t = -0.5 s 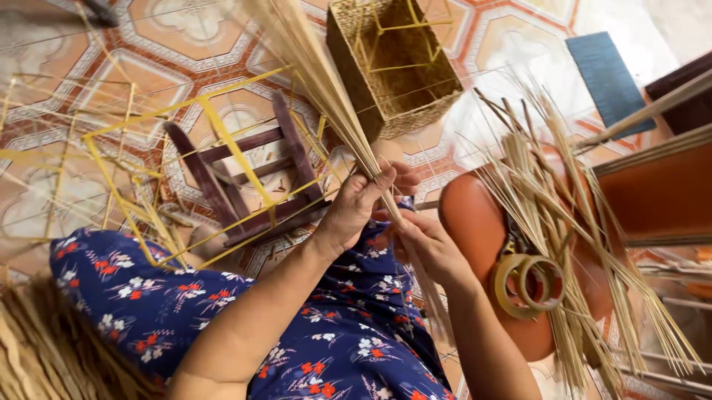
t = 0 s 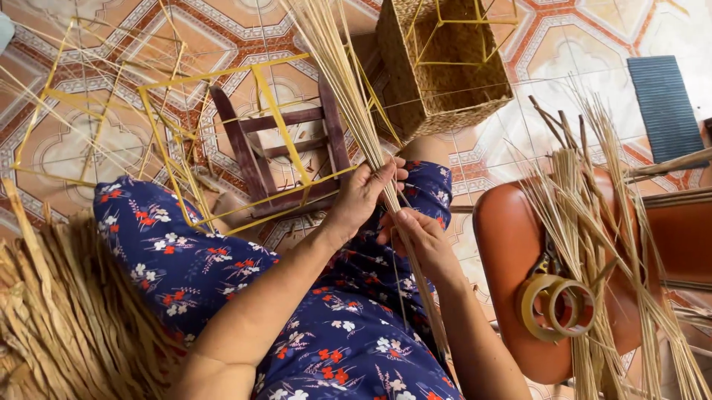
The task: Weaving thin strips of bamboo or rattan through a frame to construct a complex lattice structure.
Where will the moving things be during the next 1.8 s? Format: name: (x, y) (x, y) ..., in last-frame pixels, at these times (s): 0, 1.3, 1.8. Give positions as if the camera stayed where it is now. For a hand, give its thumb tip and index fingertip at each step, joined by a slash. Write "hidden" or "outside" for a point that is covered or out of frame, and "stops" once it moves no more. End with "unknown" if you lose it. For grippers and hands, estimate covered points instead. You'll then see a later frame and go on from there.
long bundle of bamboo strips: (362, 128) (263, 132) (336, 121)
single thin bamboo strip: hidden (492, 261) (539, 298)
tape roll with dark core: (571, 308) (571, 308) (624, 286)
yellowish tape roll: (540, 307) (540, 307) (597, 276)
loose pile of reed offcuts: (584, 239) (584, 239) (625, 243)
metal scissors: (546, 258) (546, 258) (562, 230)
left hand: (389, 164)/(403, 164) (201, 75)/(222, 87) (349, 130)/(362, 141)
right hand: (403, 211)/(383, 222) (492, 280)/(491, 274) (554, 260)/(553, 255)

